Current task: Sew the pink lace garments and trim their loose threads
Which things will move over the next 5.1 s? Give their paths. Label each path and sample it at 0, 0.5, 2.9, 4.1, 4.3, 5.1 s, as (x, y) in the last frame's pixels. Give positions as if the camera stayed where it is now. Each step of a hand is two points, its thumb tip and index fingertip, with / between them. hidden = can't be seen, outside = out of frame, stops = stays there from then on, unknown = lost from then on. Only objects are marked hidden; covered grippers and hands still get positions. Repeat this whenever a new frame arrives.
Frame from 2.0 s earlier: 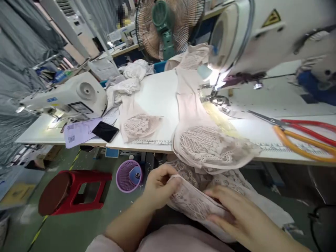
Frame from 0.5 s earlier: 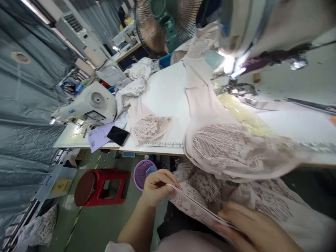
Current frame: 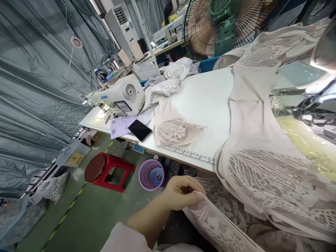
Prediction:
pink lace bra: (226, 230) outside (266, 251) outside outside outside
left hand: (204, 200)/(199, 199) (195, 181)/(195, 183) (280, 238)/(263, 226) outside/(275, 234) outside (283, 240)/(264, 233)

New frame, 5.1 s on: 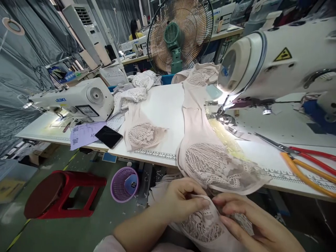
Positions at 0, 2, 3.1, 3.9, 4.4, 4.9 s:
pink lace bra: (207, 224) (208, 230) (192, 219) (186, 215) (181, 203) (212, 219)
left hand: (216, 206)/(208, 206) (216, 213)/(205, 210) (173, 187)/(167, 187) (174, 185)/(169, 185) (176, 186)/(171, 188) (166, 177)/(163, 178)
right hand: (222, 215)/(224, 215) (215, 208)/(217, 220) (206, 223)/(201, 225) unknown

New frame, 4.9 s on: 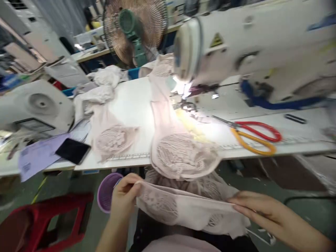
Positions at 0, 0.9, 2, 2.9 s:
pink lace bra: (189, 209) (194, 215) (185, 222) (184, 223)
left hand: (142, 182)/(140, 183) (134, 194)/(128, 194) (124, 201)/(121, 202) (118, 198)/(114, 198)
right hand: (237, 212)/(230, 214) (226, 192)/(215, 187) (228, 213)/(220, 209) (242, 226)/(237, 226)

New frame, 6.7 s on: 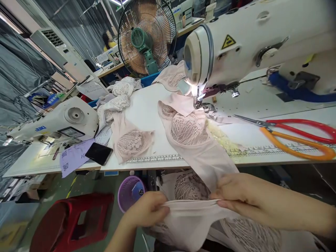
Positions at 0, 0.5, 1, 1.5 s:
pink lace bra: (205, 196) (221, 196) (230, 201) (231, 204)
left hand: (168, 209)/(162, 213) (214, 203)/(214, 202) (233, 230)/(224, 224) (227, 204)/(209, 204)
right hand: (215, 198)/(231, 217) (229, 194)/(224, 199) (238, 194)/(232, 202) (232, 191)/(232, 203)

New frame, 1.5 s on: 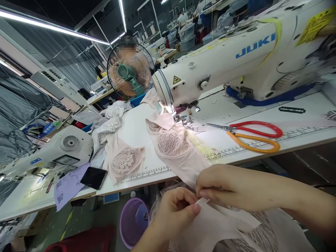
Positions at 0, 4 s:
pink lace bra: (207, 206) (203, 191)
left hand: (202, 207)/(193, 211) (217, 244)/(215, 237)

